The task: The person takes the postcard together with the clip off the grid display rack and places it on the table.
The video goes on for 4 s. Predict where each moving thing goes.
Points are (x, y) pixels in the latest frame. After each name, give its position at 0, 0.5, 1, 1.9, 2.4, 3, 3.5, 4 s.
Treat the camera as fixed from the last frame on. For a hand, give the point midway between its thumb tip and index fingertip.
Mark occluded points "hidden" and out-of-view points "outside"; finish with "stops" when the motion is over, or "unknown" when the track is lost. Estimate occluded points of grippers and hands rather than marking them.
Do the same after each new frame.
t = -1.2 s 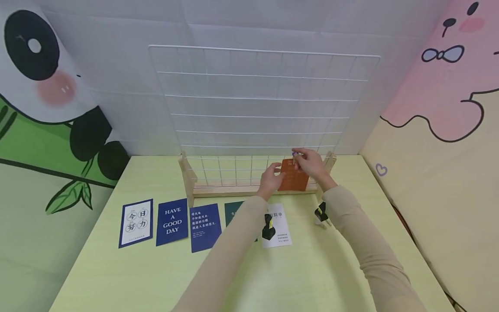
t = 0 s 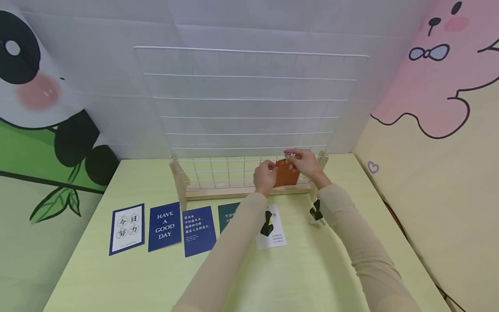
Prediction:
orange postcard: (286, 173) (289, 177) (289, 181) (294, 215) (297, 230) (301, 229) stops
small wooden clip with purple decoration: (288, 159) (288, 158) (288, 156) (305, 171) (319, 188) (336, 207) (339, 213) hidden
left hand: (269, 167) (269, 168) (268, 170) (270, 203) (273, 216) (275, 215) (276, 215) (271, 213)
right hand: (278, 155) (278, 154) (279, 152) (297, 169) (310, 185) (325, 202) (326, 210) (323, 213)

